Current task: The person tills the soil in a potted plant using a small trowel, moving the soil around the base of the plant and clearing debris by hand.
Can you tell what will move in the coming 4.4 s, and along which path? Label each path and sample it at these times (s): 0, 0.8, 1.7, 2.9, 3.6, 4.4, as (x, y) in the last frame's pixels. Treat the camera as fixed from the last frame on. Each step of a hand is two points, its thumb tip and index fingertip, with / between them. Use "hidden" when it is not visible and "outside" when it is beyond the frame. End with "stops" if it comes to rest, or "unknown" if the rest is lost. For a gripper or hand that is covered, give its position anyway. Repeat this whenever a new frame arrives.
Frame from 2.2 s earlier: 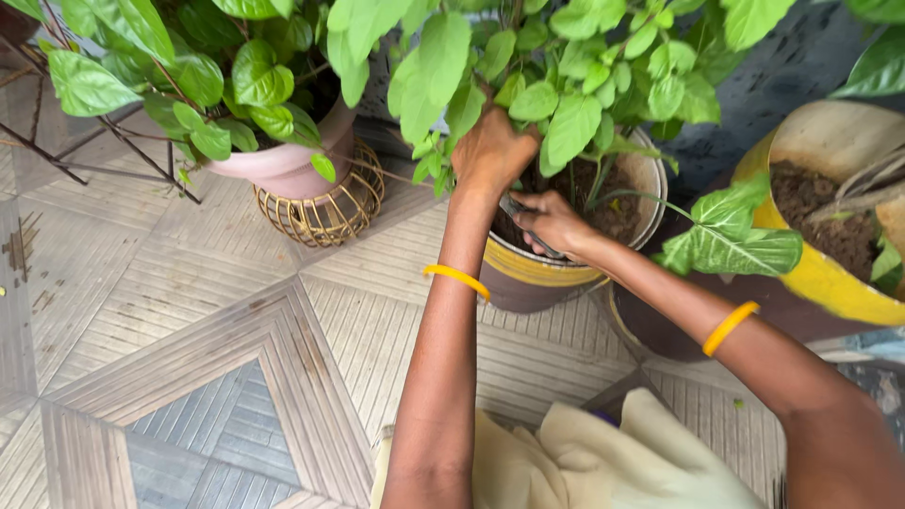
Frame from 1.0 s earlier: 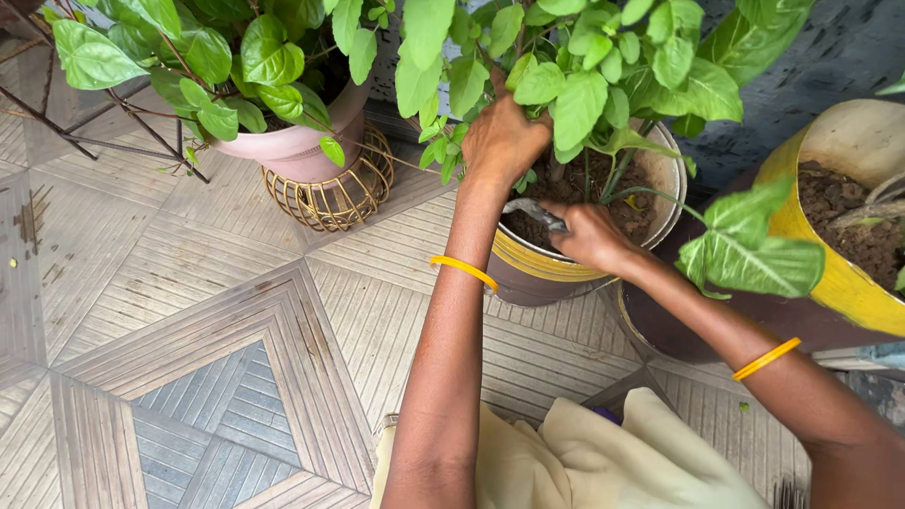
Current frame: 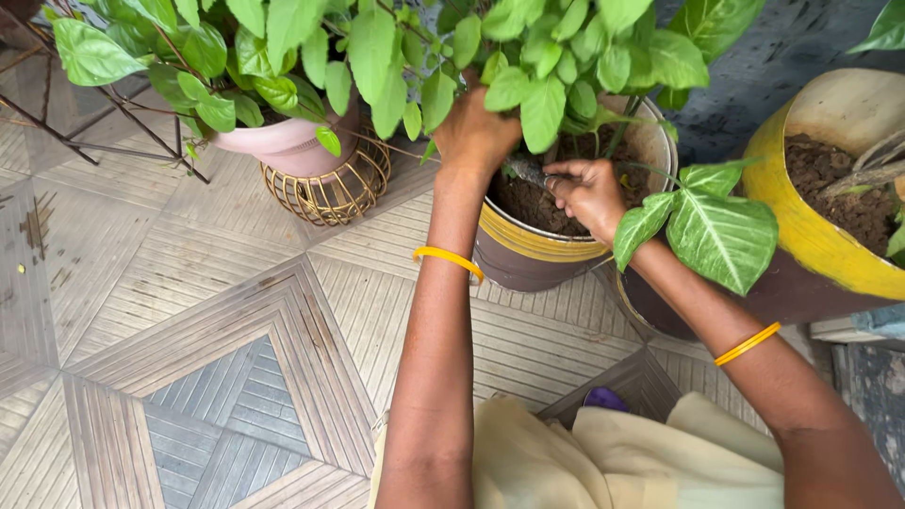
small metal trowel with dark handle: (534, 175) (515, 183) (516, 168) (544, 190) (541, 178) (552, 151)
left hand: (526, 107)/(497, 78) (520, 112)/(474, 70) (517, 112)/(488, 76) (514, 114)/(475, 80) (507, 109)/(488, 100) (511, 113)/(485, 99)
right hand: (550, 183)/(543, 171) (524, 187)/(520, 174) (523, 178)/(520, 173) (569, 187)/(560, 181) (549, 156)/(534, 149) (610, 67)/(592, 86)

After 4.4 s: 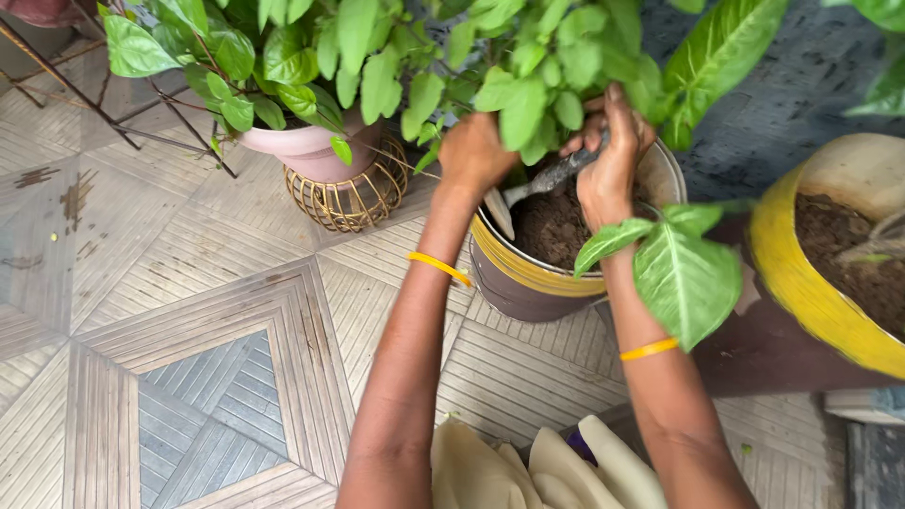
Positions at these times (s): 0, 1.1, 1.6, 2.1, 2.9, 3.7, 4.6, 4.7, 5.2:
small metal trowel with dark handle: (554, 174) (615, 180) (641, 167) (568, 184) (580, 185) (561, 180) (612, 177) (564, 187) (609, 180)
left hand: (520, 135)/(498, 120) (504, 142)/(466, 94) (499, 137)/(481, 124) (498, 132)/(480, 122) (506, 138)/(481, 123) (509, 140)/(491, 117) (502, 133)/(487, 113) (503, 130)/(489, 112) (503, 125)/(490, 112)
right hand: (615, 99)/(598, 116) (729, 111)/(694, 145) (782, 104)/(732, 122) (661, 108)/(609, 124) (679, 133)/(637, 148) (632, 117)/(598, 137) (727, 111)/(670, 147) (674, 116)/(616, 136) (734, 121)/(686, 142)

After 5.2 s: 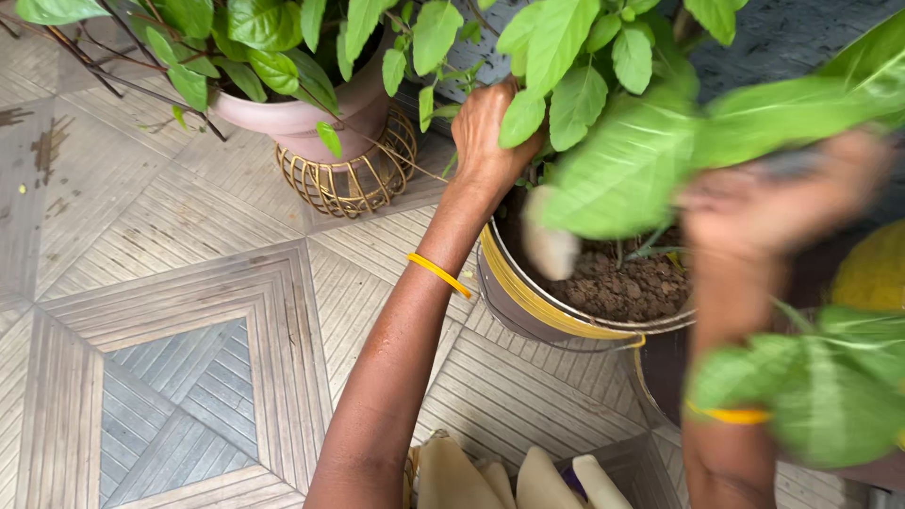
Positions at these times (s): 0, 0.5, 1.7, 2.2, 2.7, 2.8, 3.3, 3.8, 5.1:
small metal trowel with dark handle: (672, 202) (693, 215) (611, 190) (596, 192) (610, 198) (605, 182) (594, 190) (590, 203) (629, 198)
right hand: (876, 147)/(794, 168) (853, 157)/(777, 190) (759, 122)/(695, 142) (823, 137)/(732, 146) (743, 149)/(726, 116) (738, 136)/(703, 111) (765, 123)/(686, 146) (715, 148)/(661, 165) (791, 139)/(715, 167)

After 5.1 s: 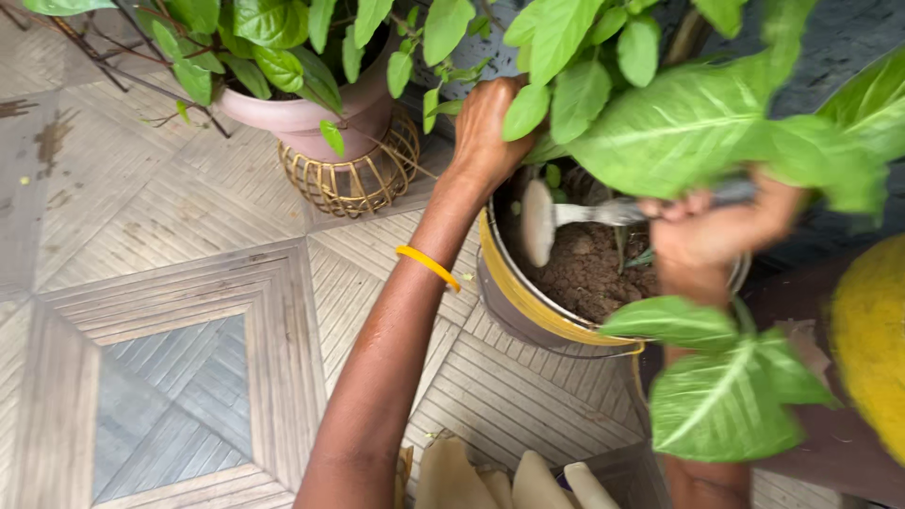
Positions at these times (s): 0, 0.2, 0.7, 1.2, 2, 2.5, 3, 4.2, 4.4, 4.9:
small metal trowel with dark handle: (626, 211) (612, 222) (582, 219) (601, 210) (584, 209) (604, 213) (595, 202) (638, 232) (607, 220) (601, 216)
right hand: (785, 158)/(710, 183) (772, 193)/(707, 199) (713, 169)/(658, 191) (759, 183)/(686, 198) (777, 187)/(751, 131) (754, 168)/(710, 155) (745, 154)/(676, 181) (808, 162)/(742, 165) (801, 183)/(744, 135) (799, 192)/(733, 181)

